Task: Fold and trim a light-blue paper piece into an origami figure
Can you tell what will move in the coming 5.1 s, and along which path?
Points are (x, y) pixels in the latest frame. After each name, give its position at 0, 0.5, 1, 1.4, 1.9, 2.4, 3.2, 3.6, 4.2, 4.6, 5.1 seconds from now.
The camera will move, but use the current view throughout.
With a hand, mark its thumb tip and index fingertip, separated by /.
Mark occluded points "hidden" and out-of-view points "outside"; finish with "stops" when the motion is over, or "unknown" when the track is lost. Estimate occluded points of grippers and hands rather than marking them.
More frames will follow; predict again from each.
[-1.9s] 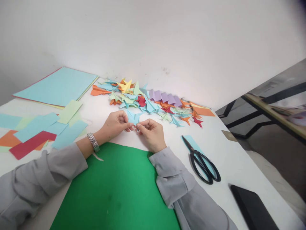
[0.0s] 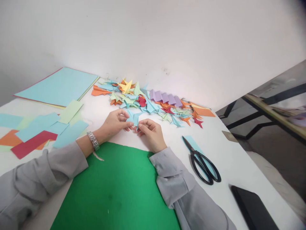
left hand: (136, 124)/(128, 118) (137, 125)/(128, 118) (137, 124)/(128, 118) (137, 121)/(129, 118) (137, 125)/(129, 118) (136, 125)/(130, 119) (138, 126)/(130, 120) (138, 127)/(130, 121) (136, 122)/(131, 121) (136, 124)/(132, 123) (136, 124)/(132, 119)
right hand: (137, 124)/(138, 125) (136, 123)/(137, 127) (135, 124)/(137, 127) (135, 124)/(136, 128) (135, 125)/(136, 128) (134, 125)/(136, 130) (133, 125)/(138, 131) (132, 126)/(140, 133) (139, 119)/(136, 131) (131, 126)/(138, 134) (134, 124)/(139, 133)

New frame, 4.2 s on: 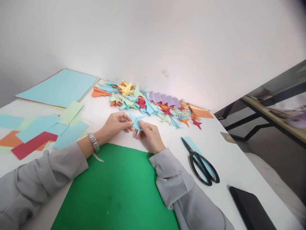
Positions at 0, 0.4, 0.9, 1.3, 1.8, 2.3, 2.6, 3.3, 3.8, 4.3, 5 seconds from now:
light-blue origami figure: (136, 122) (138, 124) (138, 122) (138, 124) (135, 123) (135, 124) (137, 122) (134, 121) (136, 126) stops
left hand: (136, 123)/(131, 122) (135, 125)/(132, 124) (136, 125)/(131, 120) (136, 125)/(131, 119) (136, 125)/(130, 121) (136, 124)/(132, 121) (137, 126)/(131, 121) (138, 128)/(133, 122) (138, 130)/(135, 124) (137, 127)/(135, 116) (137, 129)/(135, 121)
right hand: (139, 120)/(136, 132) (131, 127)/(138, 135) (134, 125)/(139, 134) (131, 128)/(142, 135) (132, 127)/(141, 134) (132, 127)/(138, 135) (135, 123)/(139, 133) (135, 125)/(139, 134) (138, 122)/(137, 136) (136, 123)/(138, 137) (143, 119)/(143, 128)

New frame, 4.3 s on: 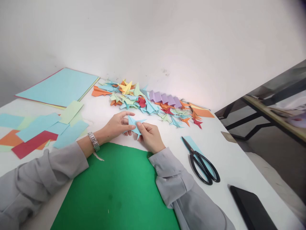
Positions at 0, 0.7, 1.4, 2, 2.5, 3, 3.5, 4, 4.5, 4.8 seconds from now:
light-blue origami figure: (135, 126) (136, 128) (136, 127) (133, 120) (134, 121) (134, 122) (134, 123) (135, 126) (136, 126) (135, 123)
left hand: (137, 127)/(135, 116) (137, 129)/(135, 120) (137, 128)/(135, 119) (133, 120)/(129, 115) (137, 120)/(132, 121) (131, 128)/(135, 113) (133, 127)/(135, 122) (134, 131)/(137, 124) (135, 133)/(138, 129) (136, 129)/(137, 125)
right hand: (136, 122)/(138, 136) (143, 118)/(144, 127) (144, 118)/(144, 125) (145, 119)/(146, 118) (134, 127)/(136, 123) (135, 126)/(138, 124) (141, 123)/(142, 117) (141, 123)/(142, 115) (139, 122)/(139, 119) (144, 119)/(142, 117)

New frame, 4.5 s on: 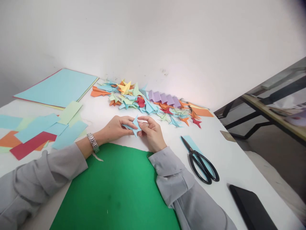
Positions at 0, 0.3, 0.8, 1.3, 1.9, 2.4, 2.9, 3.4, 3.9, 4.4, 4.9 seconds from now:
light-blue origami figure: (135, 127) (134, 123) (134, 121) (133, 121) (132, 121) (132, 121) (133, 122) (132, 124) (132, 124) (133, 123) (134, 127)
left hand: (134, 133)/(138, 129) (135, 129)/(136, 125) (136, 126)/(134, 123) (136, 123)/(133, 123) (136, 122)/(132, 120) (135, 121)/(132, 115) (136, 124)/(133, 119) (136, 123)/(131, 123) (135, 124)/(133, 125) (135, 125)/(134, 122) (134, 127)/(134, 123)
right hand: (138, 122)/(138, 119) (143, 119)/(141, 117) (135, 124)/(140, 123) (134, 124)/(138, 125) (133, 124)/(136, 128) (137, 120)/(138, 126) (132, 125)/(137, 127) (133, 125)/(136, 130) (132, 127)/(135, 131) (133, 125)/(136, 129) (135, 124)/(134, 128)

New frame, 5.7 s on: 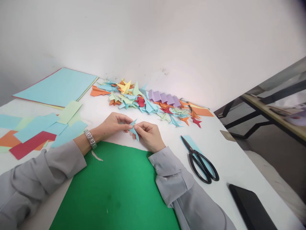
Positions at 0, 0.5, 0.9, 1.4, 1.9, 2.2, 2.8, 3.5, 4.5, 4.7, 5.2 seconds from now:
left hand: (134, 128)/(134, 124) (135, 127)/(133, 124) (137, 128)/(133, 124) (134, 122)/(130, 120) (134, 123)/(130, 119) (134, 121)/(129, 118) (136, 126)/(131, 122) (136, 126)/(131, 124) (137, 123)/(132, 125) (137, 123)/(133, 125) (136, 120)/(134, 121)

